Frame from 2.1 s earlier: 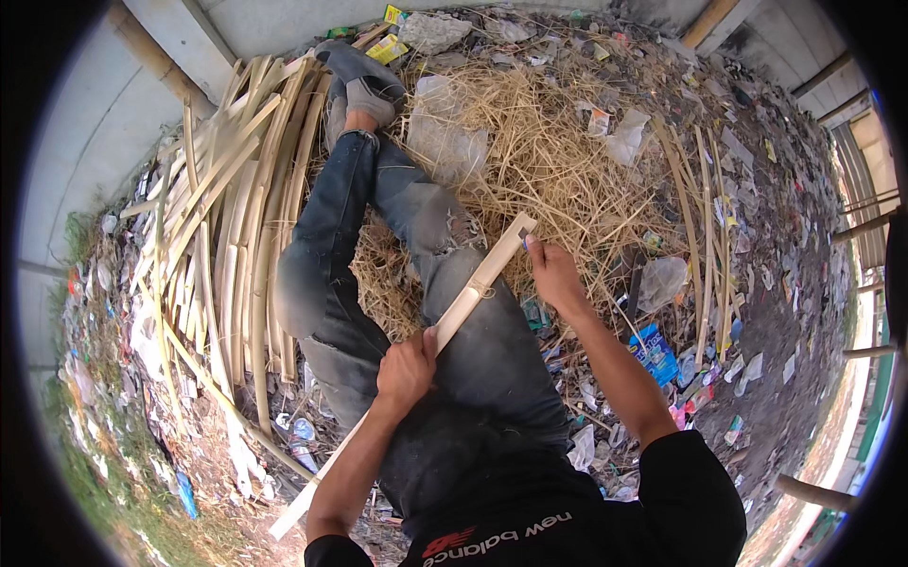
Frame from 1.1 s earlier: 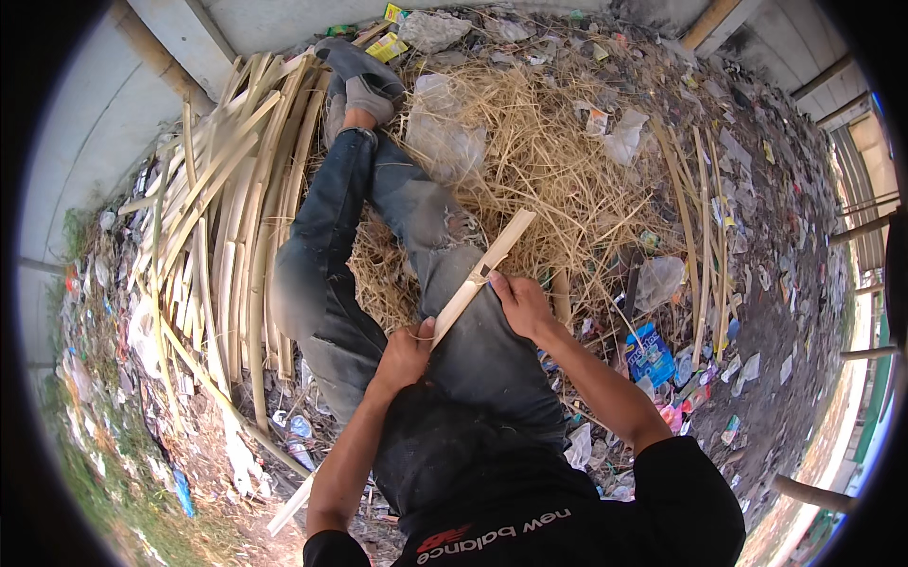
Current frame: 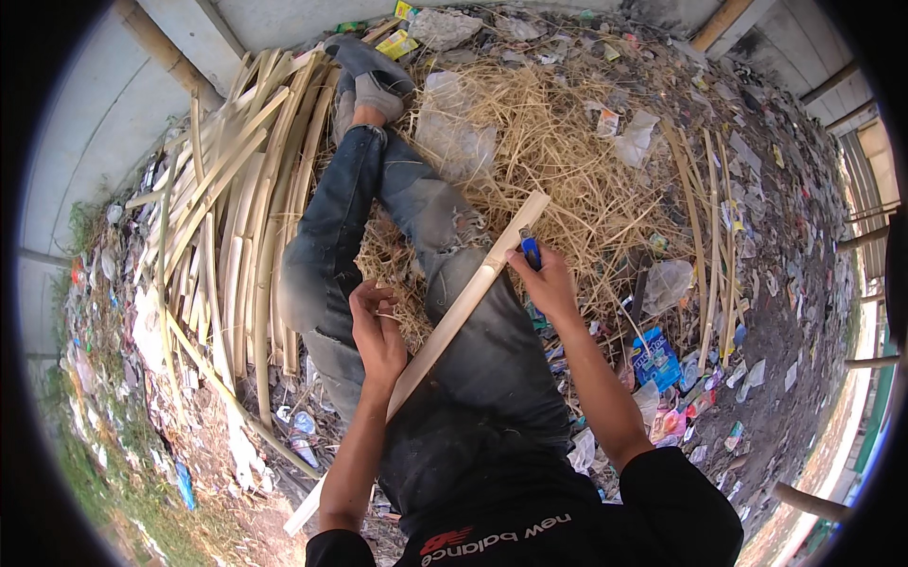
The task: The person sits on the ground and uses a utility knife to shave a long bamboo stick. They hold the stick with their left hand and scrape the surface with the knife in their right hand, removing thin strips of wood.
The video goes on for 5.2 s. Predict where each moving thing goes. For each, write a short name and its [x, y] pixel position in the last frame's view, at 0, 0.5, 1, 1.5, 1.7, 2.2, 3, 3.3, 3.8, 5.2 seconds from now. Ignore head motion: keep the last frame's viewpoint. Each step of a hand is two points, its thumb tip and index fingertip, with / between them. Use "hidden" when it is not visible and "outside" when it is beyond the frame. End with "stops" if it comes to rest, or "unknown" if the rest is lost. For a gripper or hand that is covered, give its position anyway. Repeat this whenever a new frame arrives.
blue utility knife: [532, 252] [533, 251] [537, 258] [506, 292] [506, 289] [506, 281] [544, 258] [550, 250] [519, 283] [505, 292]
left hand: [390, 303]/[389, 288] [433, 297]/[427, 290] [438, 303]/[418, 283] [460, 333]/[444, 316] [459, 336]/[445, 316] [446, 343]/[439, 323] [436, 346]/[437, 335] [442, 345]/[434, 340] [449, 337]/[435, 339] [456, 327]/[438, 343]
right hand: [511, 255]/[518, 259] [514, 250]/[515, 260] [540, 242]/[527, 256] [494, 294]/[516, 305] [492, 289]/[514, 297] [493, 284]/[519, 295] [542, 256]/[539, 252] [545, 247]/[543, 264] [510, 277]/[517, 294] [496, 286]/[518, 310]

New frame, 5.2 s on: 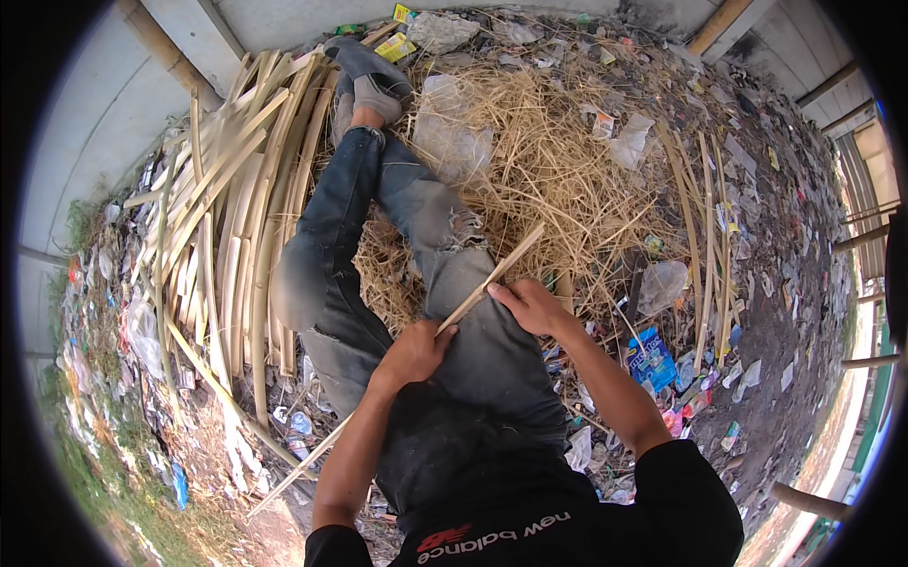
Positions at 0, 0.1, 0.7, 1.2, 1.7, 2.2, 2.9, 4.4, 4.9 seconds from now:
blue utility knife: [501, 292] [503, 297] [500, 290] [535, 247] [503, 279] [500, 287] [523, 299] [558, 241] [547, 245]
right hand: [492, 286]/[514, 310] [493, 286]/[517, 312] [476, 291]/[497, 299] [530, 243]/[533, 257] [493, 270]/[498, 284] [487, 280]/[493, 293] [506, 275]/[524, 310] [546, 234]/[557, 253] [533, 242]/[544, 257]

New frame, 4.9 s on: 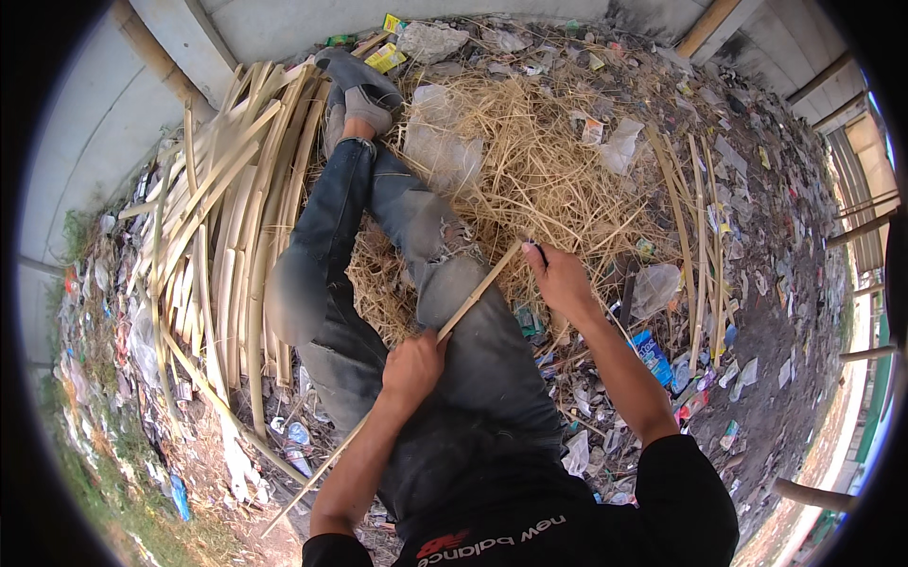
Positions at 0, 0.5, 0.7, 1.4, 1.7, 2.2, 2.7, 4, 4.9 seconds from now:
blue utility knife: [538, 252] [503, 301] [553, 237] [553, 237] [527, 253] [549, 251] [526, 265] [506, 289] [530, 283]
left hand: [447, 337]/[429, 348] [444, 341]/[426, 354] [442, 341]/[423, 355] [441, 345]/[416, 356] [439, 345]/[415, 354] [443, 344]/[417, 354] [439, 347]/[413, 351] [445, 348]/[434, 332] [450, 347]/[447, 332]
right hand: [524, 249]/[535, 263] [498, 293]/[512, 294] [529, 236]/[537, 254] [529, 238]/[544, 266] [508, 258]/[527, 277] [535, 247]/[543, 275] [514, 266]/[528, 280] [497, 291]/[516, 298] [510, 289]/[525, 305]

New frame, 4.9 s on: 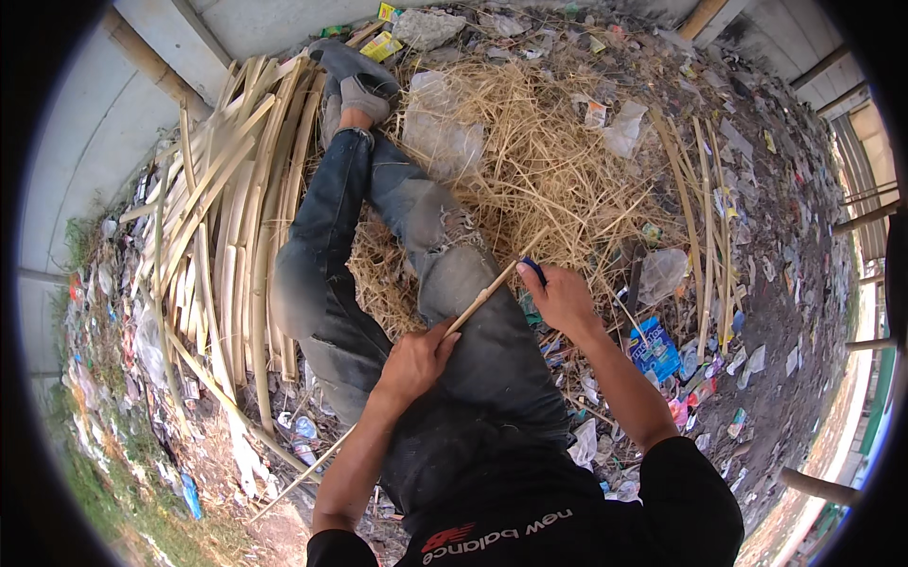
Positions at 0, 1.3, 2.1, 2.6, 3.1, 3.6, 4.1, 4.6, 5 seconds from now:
blue utility knife: [535, 271] [563, 246] [512, 284] [497, 306] [531, 272] [523, 266] [510, 281] [519, 274] [517, 274]
right hand: [514, 277]/[530, 293] [557, 241]/[565, 257] [506, 278]/[513, 286] [487, 303]/[495, 307] [521, 269]/[529, 275] [515, 260]/[519, 262] [495, 283]/[504, 284] [515, 262]/[524, 267] [511, 267]/[518, 275]

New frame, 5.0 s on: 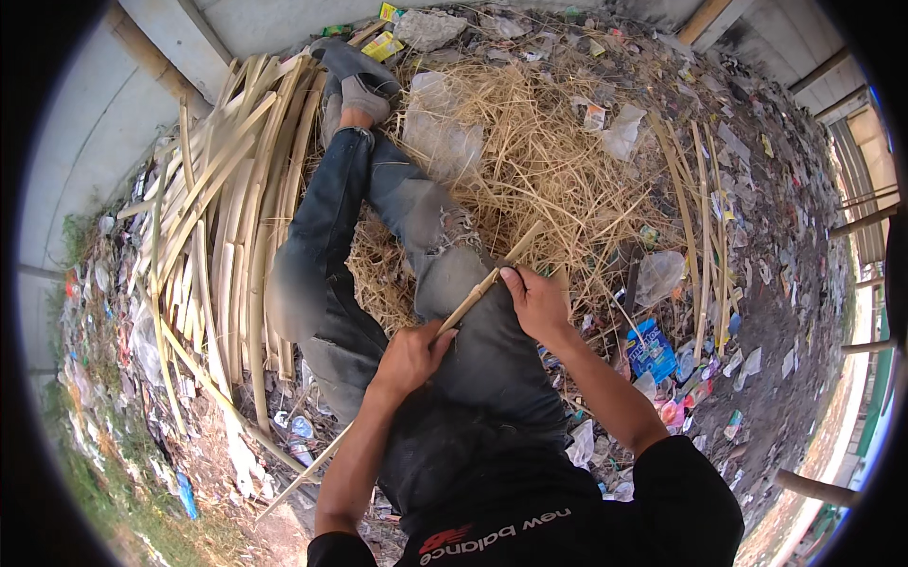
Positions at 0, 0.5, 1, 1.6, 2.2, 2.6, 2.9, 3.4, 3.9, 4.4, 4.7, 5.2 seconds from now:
blue utility knife: [515, 275] [551, 230] [534, 242] [502, 290] [554, 236] [538, 252] [502, 292] [506, 293] [547, 254] [500, 296] [498, 298] [536, 253]
right hand: [510, 268]/[516, 276] [536, 231]/[537, 240] [521, 244]/[525, 254] [481, 289]/[493, 297] [540, 236]/[548, 250] [523, 250]/[528, 261] [489, 290]/[504, 296] [491, 290]/[511, 315] [534, 250]/[536, 265] [492, 286]/[501, 290] [484, 292]/[497, 300] [527, 250]/[535, 261]

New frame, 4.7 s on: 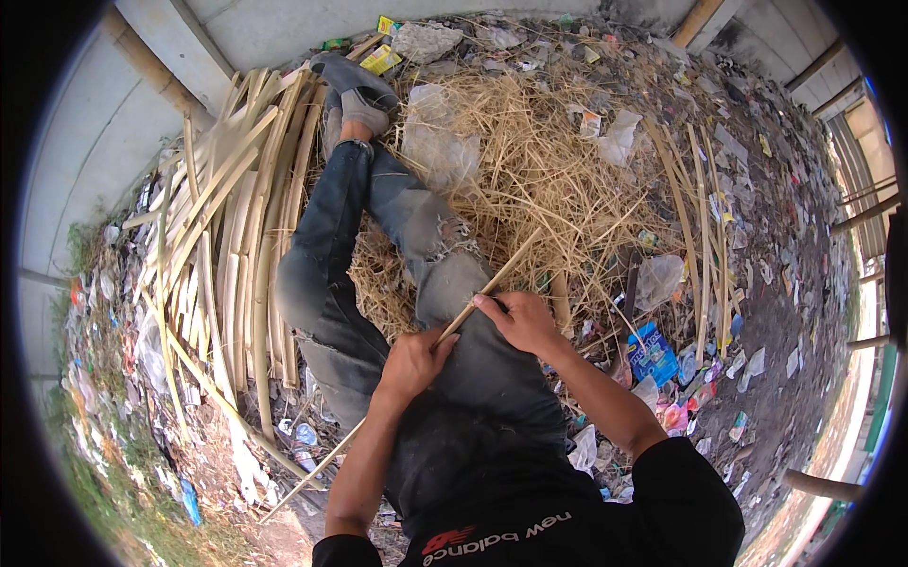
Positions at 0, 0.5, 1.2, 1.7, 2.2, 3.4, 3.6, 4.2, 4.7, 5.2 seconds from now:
blue utility knife: [497, 303] [533, 259] [543, 244] [542, 246] [533, 254] [509, 309] [544, 265] [515, 303] [534, 276] [595, 252]
right hand: [482, 298]/[495, 306] [524, 256]/[532, 267] [530, 236]/[534, 250] [527, 240]/[529, 255] [521, 251]/[526, 271] [511, 302]/[523, 295] [525, 272]/[535, 268] [506, 306]/[517, 297] [524, 278]/[533, 282] [578, 250]/[578, 261]

